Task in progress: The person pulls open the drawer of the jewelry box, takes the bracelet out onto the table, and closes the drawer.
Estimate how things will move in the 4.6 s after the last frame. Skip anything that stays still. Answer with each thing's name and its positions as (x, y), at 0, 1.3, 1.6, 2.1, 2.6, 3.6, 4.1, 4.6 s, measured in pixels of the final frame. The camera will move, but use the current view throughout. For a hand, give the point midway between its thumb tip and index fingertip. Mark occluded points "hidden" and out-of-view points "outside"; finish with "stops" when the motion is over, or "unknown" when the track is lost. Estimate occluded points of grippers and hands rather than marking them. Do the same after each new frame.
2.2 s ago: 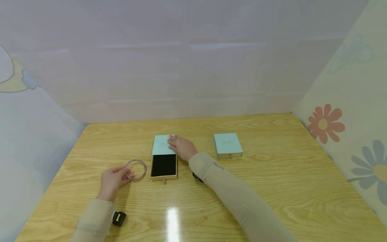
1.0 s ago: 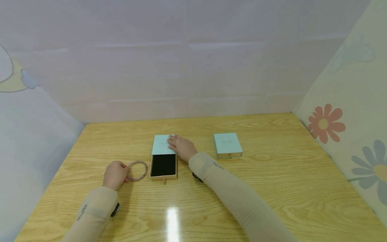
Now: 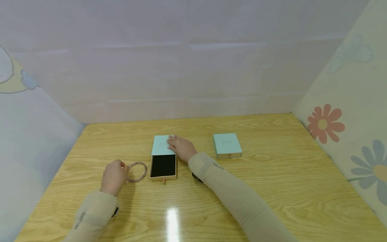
left hand: (129, 169) (133, 174) (135, 174) (142, 174) (146, 175) (150, 177) (154, 180) (158, 183)

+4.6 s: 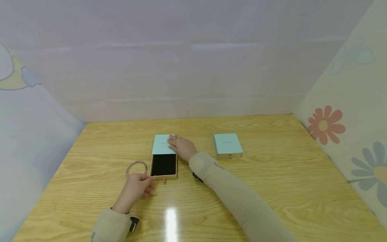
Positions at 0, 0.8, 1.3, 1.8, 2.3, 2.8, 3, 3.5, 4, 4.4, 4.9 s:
left hand: (158, 182) (167, 184) (168, 183) (166, 180) (166, 178) (166, 176) stops

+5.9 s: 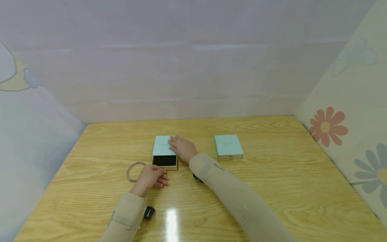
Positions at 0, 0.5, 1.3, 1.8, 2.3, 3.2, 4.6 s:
left hand: (169, 173) (168, 172) (169, 169) (169, 168) (170, 167) (170, 165) (170, 161)

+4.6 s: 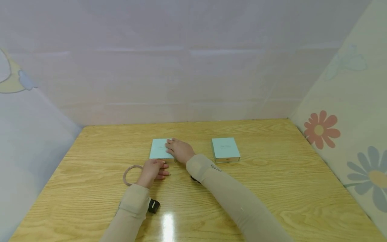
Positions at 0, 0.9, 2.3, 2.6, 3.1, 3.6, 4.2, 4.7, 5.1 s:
left hand: (168, 163) (166, 165) (172, 163) (177, 164) (179, 165) (183, 166) (188, 166) (191, 167) (193, 168)
right hand: (169, 149) (169, 148) (183, 146) (187, 148) (193, 149) (200, 149) (208, 149) (215, 150) (220, 150)

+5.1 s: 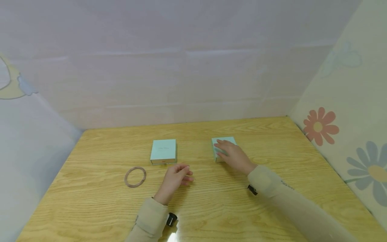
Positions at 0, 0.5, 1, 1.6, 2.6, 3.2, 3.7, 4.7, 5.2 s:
left hand: (193, 168) (194, 168) (195, 168) (198, 167) (206, 169) (213, 167) (218, 167) (228, 166) (231, 166)
right hand: (220, 150) (226, 149) (229, 148) stops

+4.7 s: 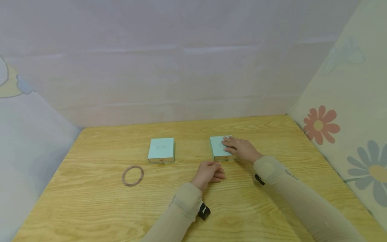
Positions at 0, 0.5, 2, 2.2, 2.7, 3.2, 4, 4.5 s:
left hand: (225, 165) (229, 165) (235, 160) stops

